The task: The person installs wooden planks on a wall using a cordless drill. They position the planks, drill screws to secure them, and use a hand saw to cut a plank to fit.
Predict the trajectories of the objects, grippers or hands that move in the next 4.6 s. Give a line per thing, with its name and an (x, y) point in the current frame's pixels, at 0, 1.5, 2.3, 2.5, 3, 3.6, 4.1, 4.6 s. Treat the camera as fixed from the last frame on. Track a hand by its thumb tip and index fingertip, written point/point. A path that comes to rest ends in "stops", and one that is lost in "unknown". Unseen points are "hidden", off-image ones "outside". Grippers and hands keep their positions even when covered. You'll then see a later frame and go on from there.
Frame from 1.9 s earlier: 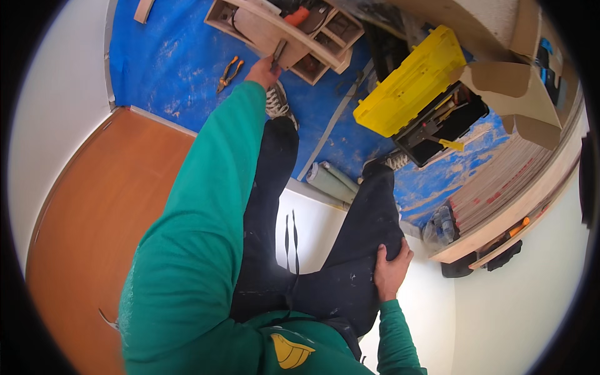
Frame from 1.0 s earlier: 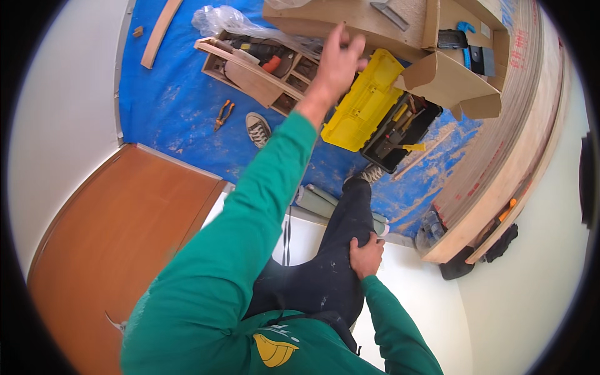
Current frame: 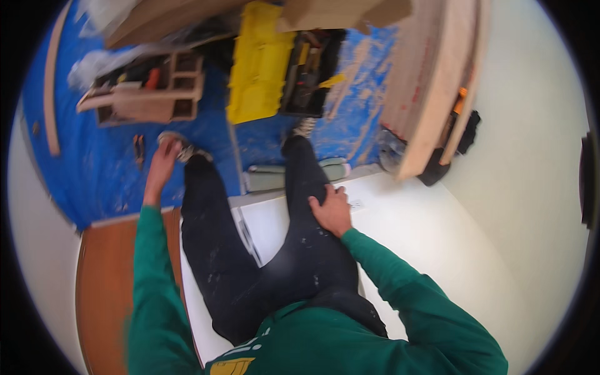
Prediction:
orange cordless drill: (459, 101) (453, 95) (420, 150) (274, 144) (181, 151) (164, 140) (158, 140) (159, 140)
left hand: (176, 146)/(173, 138) (393, 201)/(394, 197) (331, 184)/(330, 178) (232, 165)/(229, 160) (180, 135)/(190, 132) (172, 136)/(186, 129) stops
right hand: (309, 198)/(326, 187) (440, 95)/(442, 100) (391, 148)/(384, 144) (273, 154)/(270, 146) (210, 153)/(213, 150) (191, 146)/(193, 135) (187, 143)/(189, 135) (185, 143)/(187, 135)

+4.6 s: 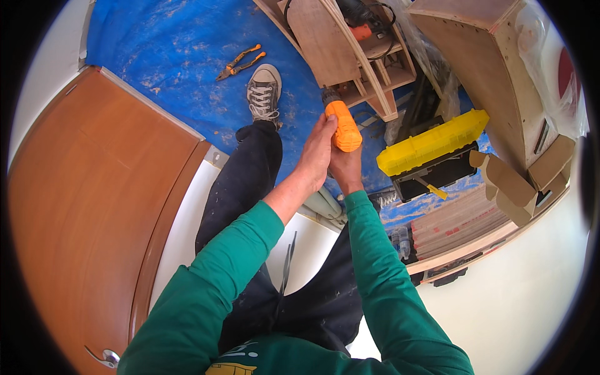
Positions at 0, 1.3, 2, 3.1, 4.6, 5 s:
orange cordless drill: (343, 125) (322, 123) (321, 129) (358, 216) (361, 220) (351, 215)
small plywood piece: (322, 44) (322, 44) (322, 44) (312, 31) (352, 65) (352, 65)
left hand: (331, 115)/(331, 114) (315, 80)/(319, 90) (313, 75)/(313, 80) (297, 35)/(294, 24) (374, 152)/(370, 151) (328, 50)/(326, 54)
right hand: (325, 132)/(331, 124) (314, 139)/(328, 134) (323, 148)/(332, 142) (351, 228)/(350, 222) (359, 235)/(355, 228) (350, 232)/(348, 224)

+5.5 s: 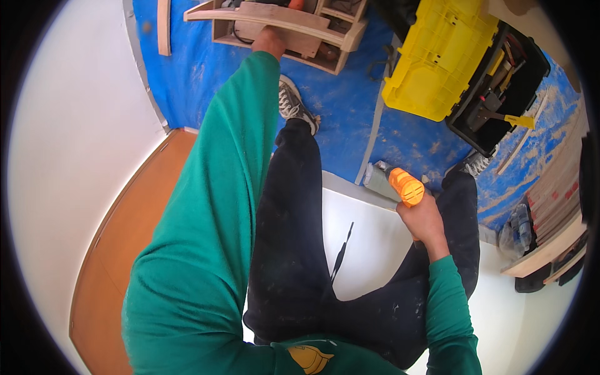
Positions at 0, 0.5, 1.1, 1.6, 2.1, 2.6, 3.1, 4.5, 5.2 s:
orange cordless drill: (405, 186) (402, 182) (458, 268) outside outside outside outside outside outside
small plywood piece: (280, 32) (307, 85) (397, 154) (327, 335) outside outside outside outside (199, 298)
left hand: (280, 26)/(268, 20) (296, 84)/(293, 75) (390, 136)/(384, 78) (298, 346)/(328, 251) outside/(256, 336) outside/(232, 371) outside outside/(182, 299) (154, 263)/(130, 203)
right hand: (402, 205)/(406, 198) (387, 200)/(388, 192) (405, 269)/(420, 237) outside outside outside outside outside outside

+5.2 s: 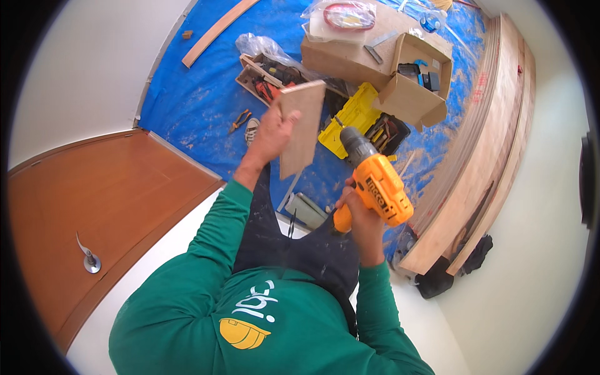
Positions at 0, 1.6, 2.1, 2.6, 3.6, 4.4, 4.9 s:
orange cordless drill: (378, 186) (374, 248) (377, 237) (373, 234) (326, 173) (376, 156) (378, 156)
small plywood piece: (301, 128) (286, 172) (323, 180) (315, 171) (296, 203) (312, 199) (321, 204)
left hand: (295, 111)/(290, 97) (276, 175)/(273, 170) (310, 178)/(307, 171) (305, 171)/(304, 165) (286, 192)/(292, 195) (296, 192)/(302, 195) (313, 195)/(313, 195)
right hand: (347, 192)/(350, 177) (364, 243)/(360, 244) (369, 240)/(364, 241) (364, 239)/(359, 240) (324, 185)/(332, 177) (384, 164)/(386, 158) (370, 178)/(379, 168)

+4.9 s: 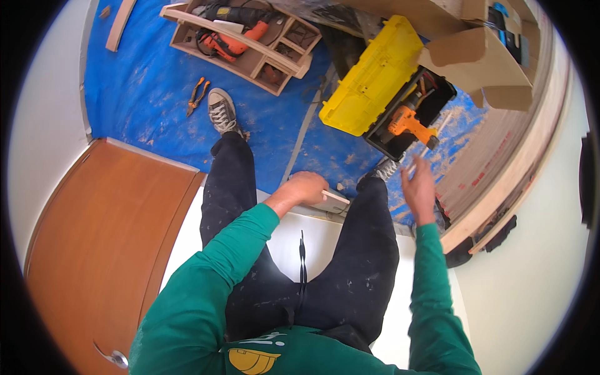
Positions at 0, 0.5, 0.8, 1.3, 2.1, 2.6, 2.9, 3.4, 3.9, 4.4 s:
small plywood piece: (331, 200) (319, 167) (323, 168) (354, 148) (415, 108) (415, 108) (415, 108) (415, 108) (415, 108) hidden
small dark tape measure: hidden hidden hidden hidden hidden hidden hidden (387, 220) (449, 290) (451, 294)
left hand: (320, 197)/(320, 192) (311, 170)/(313, 163) (315, 166)/(317, 161) (344, 145)/(343, 138) (269, 86)/(264, 77) (254, 79)/(249, 75) (250, 66)/(248, 73) (401, 219)/(391, 211) (460, 286)/(446, 283) (453, 297)/(447, 293)
right hand: (402, 173)/(415, 157) (378, 245)/(399, 239) (382, 241)/(400, 238) (384, 242)/(401, 238) (383, 247)/(399, 240) (386, 251)/(399, 244) (378, 247)/(391, 242) (376, 249)/(379, 249) (436, 287)/(433, 276) (447, 297)/(449, 287)

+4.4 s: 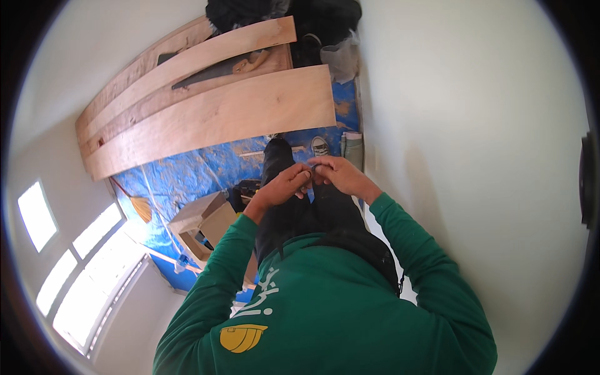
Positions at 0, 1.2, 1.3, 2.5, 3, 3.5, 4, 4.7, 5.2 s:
small dark tape measure: (307, 178) (291, 151) (292, 151) (311, 114) (322, 100) (329, 113) (335, 121) (331, 132) (330, 133)
left hand: (307, 172)/(312, 176) (301, 141)/(306, 146) (304, 142)/(309, 144) (311, 114)/(317, 104) (324, 112)/(327, 91) (328, 126)/(336, 100) (349, 116)/(356, 115) (339, 133)/(338, 132) (336, 134)/(330, 134)
right hand: (318, 169)/(311, 164) (316, 137)/(315, 136) (319, 136)/(317, 135) (337, 98)/(336, 97) (360, 97)/(351, 93) (362, 101)/(356, 105) (388, 76)/(379, 84) (356, 118)/(359, 123) (345, 124)/(345, 126)

